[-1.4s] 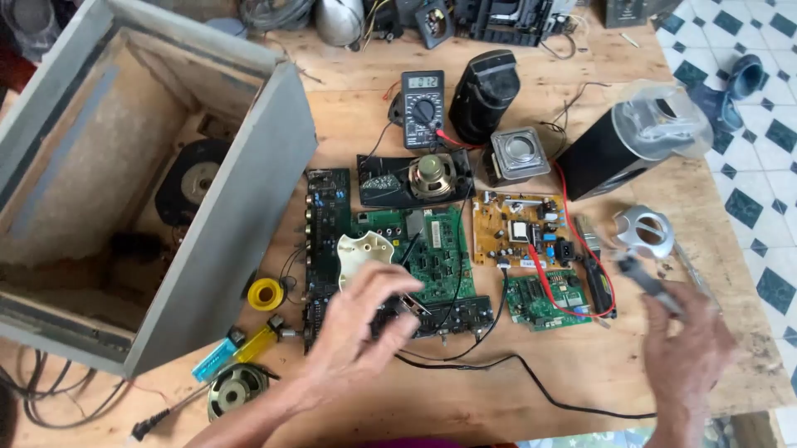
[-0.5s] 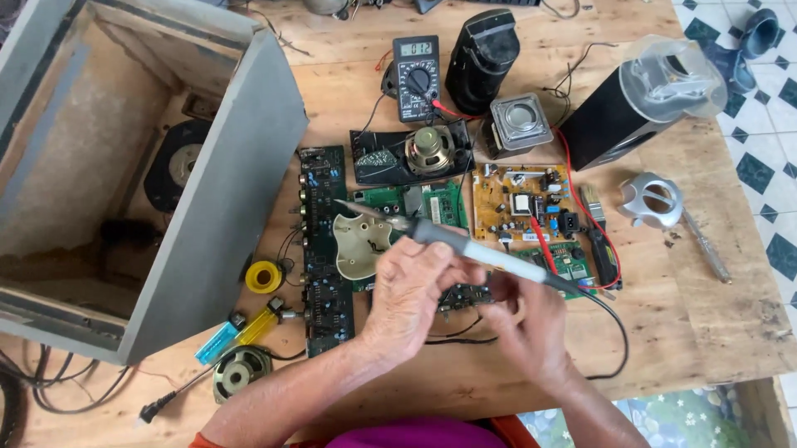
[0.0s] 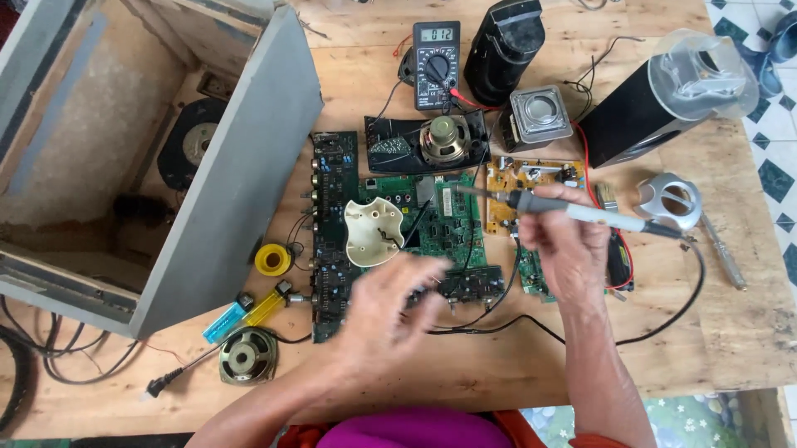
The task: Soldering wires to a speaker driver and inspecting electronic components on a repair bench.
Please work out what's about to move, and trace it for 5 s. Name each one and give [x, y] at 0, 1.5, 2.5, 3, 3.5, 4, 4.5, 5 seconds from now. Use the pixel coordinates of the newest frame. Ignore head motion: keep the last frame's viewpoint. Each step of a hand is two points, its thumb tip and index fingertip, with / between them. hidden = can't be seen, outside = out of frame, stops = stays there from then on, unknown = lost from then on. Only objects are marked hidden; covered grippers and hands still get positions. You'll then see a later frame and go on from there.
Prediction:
grey and white soldering iron: [567, 209] [545, 237] [552, 233] [591, 241] [440, 252] [468, 254] [498, 238] [496, 222]
silver and cream plastic speaker housing: [372, 231] [381, 217] [382, 225] [374, 226] [379, 234] [382, 236] [400, 243] [410, 241]
small speaker driver with silver cone: hidden [426, 256] [426, 256] [426, 256] [423, 259] [439, 259] [451, 258] [453, 244]
left hand: [436, 290]/[446, 264] [426, 263]/[424, 235] [398, 270]/[402, 220] [377, 268]/[351, 179] [379, 260]/[365, 196] [377, 261]/[365, 199] [395, 265]/[394, 208] [404, 268]/[397, 206]
right hand: [545, 208]/[542, 196] [522, 228]/[515, 226] [525, 220]/[521, 218] [569, 216]/[550, 242] [426, 288]/[435, 244] [446, 276]/[448, 259] [469, 248]/[462, 245] [467, 229]/[458, 228]

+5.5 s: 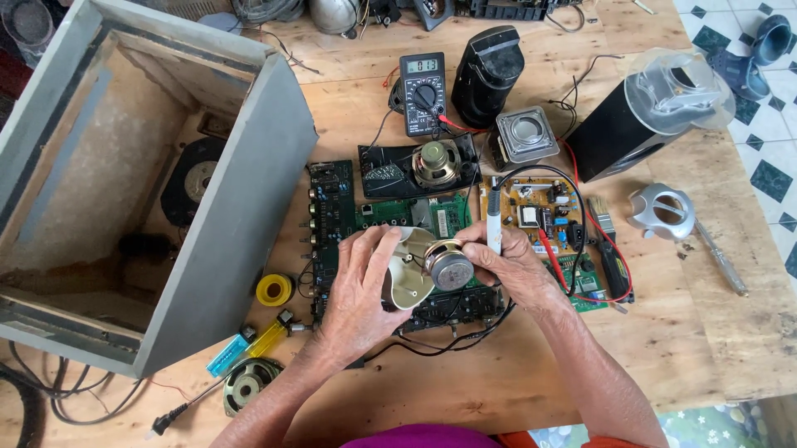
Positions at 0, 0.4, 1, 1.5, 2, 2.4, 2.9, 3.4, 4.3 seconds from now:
grey and white soldering iron: [494, 243] [492, 242] [489, 240] [514, 251] [492, 261] [472, 270] [480, 285] [496, 266] [497, 245]
silver and cream plastic speaker housing: [410, 268] [417, 280] [411, 280] [406, 264] [398, 255] [405, 257] [408, 262] [422, 271] [425, 267]
small speaker driver with silver cone: [450, 266] [453, 280] [445, 277] [452, 258] [438, 258] [432, 263] [432, 274] [436, 273] [442, 270]
left hand: [409, 297]/[400, 227] [411, 326]/[407, 230] [416, 328]/[398, 237] [426, 298]/[389, 231] [411, 275]/[400, 242] [413, 275]/[409, 246] [418, 286]/[403, 240] [427, 311]/[415, 225] [436, 309]/[408, 223]
right hand: [461, 249]/[453, 237] [460, 258]/[452, 245] [455, 255]/[447, 251] [481, 249]/[472, 257] [461, 263]/[458, 270] [450, 265]/[457, 273] [456, 278]/[442, 264] [446, 268]/[440, 265] [445, 257]/[446, 249]

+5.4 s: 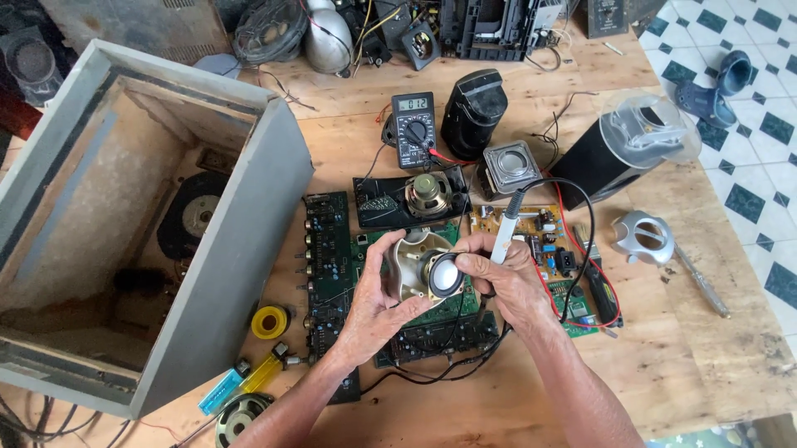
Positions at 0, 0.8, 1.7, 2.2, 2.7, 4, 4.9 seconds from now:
grey and white soldering iron: [502, 248] [502, 252] [501, 258] [501, 262] [499, 261] [495, 267] [491, 271]
small speaker driver with silver cone: [442, 274] [438, 277] [438, 283] [438, 285] [436, 280] [429, 277] [425, 284]
left hand: [436, 298]/[403, 230] [444, 316]/[410, 233] [439, 318]/[415, 243] [426, 302]/[415, 250] [426, 295]/[408, 248] [419, 292]/[399, 247] [409, 287]/[404, 241]
right hand: [453, 259]/[454, 255] [446, 262]/[453, 250] [454, 264]/[453, 260] [452, 267]/[451, 259] [452, 263]/[451, 251] [449, 267]/[452, 272] [444, 273]/[447, 282]

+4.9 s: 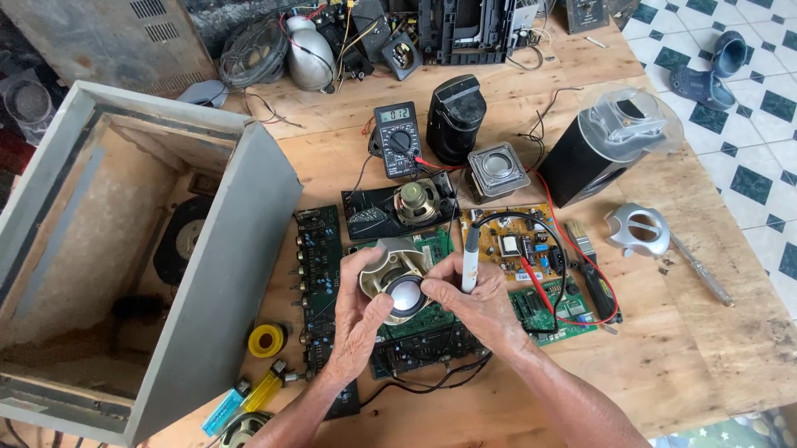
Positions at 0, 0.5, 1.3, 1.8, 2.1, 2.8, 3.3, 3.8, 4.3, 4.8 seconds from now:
grey and white soldering iron: [470, 277] [463, 281] [455, 293] [459, 289] [459, 290] [457, 288] [547, 242] [532, 247] [539, 243] [459, 276]
silver and cream plastic speaker housing: [396, 280] [388, 280] [393, 288] [394, 292] [394, 293] [391, 287] [391, 266] [363, 261] [302, 257] [232, 291]
small speaker driver with silver cone: [403, 295] [397, 296] [397, 296] [396, 301] [397, 302] [395, 296] [379, 265] [358, 261] [289, 259] [230, 308]
left hand: [383, 300]/[379, 254] [378, 295]/[374, 260] [374, 289]/[380, 254] [369, 294]/[380, 258] [369, 295]/[378, 259] [385, 284]/[379, 256] [362, 241]/[375, 233] [338, 234]/[351, 225] [264, 232]/[291, 218] [194, 281]/[210, 241]
right hand: [423, 283]/[428, 291] [418, 285]/[424, 294] [410, 314]/[402, 271] [411, 316]/[404, 274] [410, 314]/[406, 276] [411, 312]/[406, 272] [519, 211]/[496, 249] [578, 221]/[485, 227] [548, 201]/[502, 232] [462, 266]/[421, 270]

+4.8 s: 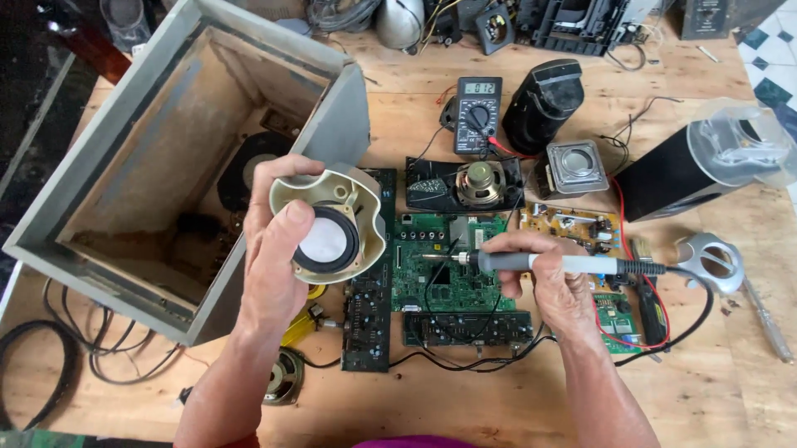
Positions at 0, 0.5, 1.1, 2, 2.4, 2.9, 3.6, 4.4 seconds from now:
grey and white soldering iron: [542, 263] [562, 247] [417, 270] [489, 237] [543, 225] [555, 213] [779, 303] [689, 307]
silver and cream plastic speaker housing: [329, 223] [310, 242] [333, 249] [346, 243] [429, 228] [474, 236] [490, 224] [488, 213]
small speaker driver with silver cone: [324, 239] [304, 265] [326, 268] [312, 247] [401, 232] [463, 256] [477, 227] [466, 206]
left hand: [302, 203]/[314, 169] [298, 238]/[308, 178] [316, 241]/[335, 195] [279, 209]/[340, 187] [389, 194]/[421, 181] [458, 218]/[471, 187] [481, 193]/[486, 178] [451, 176]/[472, 174]
right hand: [555, 253]/[495, 249] [543, 250]/[528, 230] [394, 289]/[383, 285] [446, 237]/[444, 231] [505, 216]/[506, 225] [520, 204]/[519, 212] outside/[750, 279] [654, 313]/[670, 294]

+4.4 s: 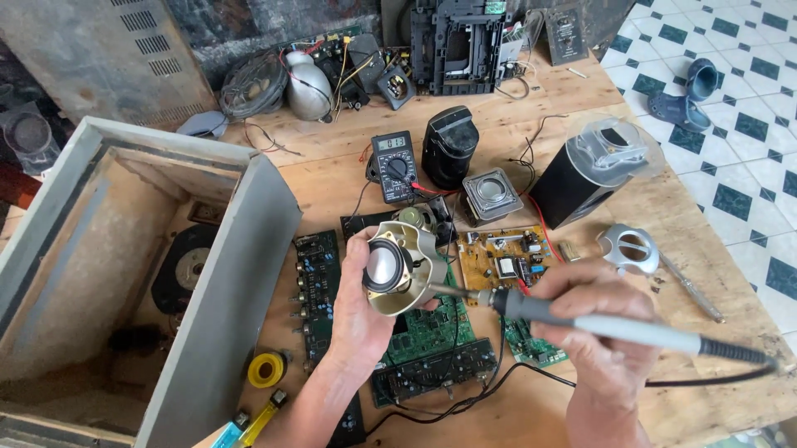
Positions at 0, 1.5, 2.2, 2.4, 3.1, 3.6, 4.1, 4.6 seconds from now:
grey and white soldering iron: [575, 319] [601, 297] [599, 293] [603, 297] [595, 291] [591, 298] [572, 315] [572, 288]
silver and cream plastic speaker housing: [405, 266] [423, 266] [431, 276] [429, 276] [428, 279] [429, 280] [420, 273] [418, 270]
small speaker driver with silver cone: [384, 265] [407, 255] [414, 264] [411, 264] [410, 265] [407, 263] [402, 257] [401, 256]
left hand: [360, 243]/[384, 233] [382, 260]/[393, 234] [389, 262]/[434, 247] [386, 261]/[434, 252] [386, 261]/[438, 255] [385, 257]/[441, 253] [380, 250]/[431, 246] [379, 254]/[418, 241]
right hand: [551, 330]/[558, 310] [586, 296]/[590, 279] [583, 292]/[588, 274] [589, 294]/[590, 276] [580, 293]/[586, 273] [565, 307]/[573, 284] [530, 323]/[550, 306] [534, 291]/[566, 272]

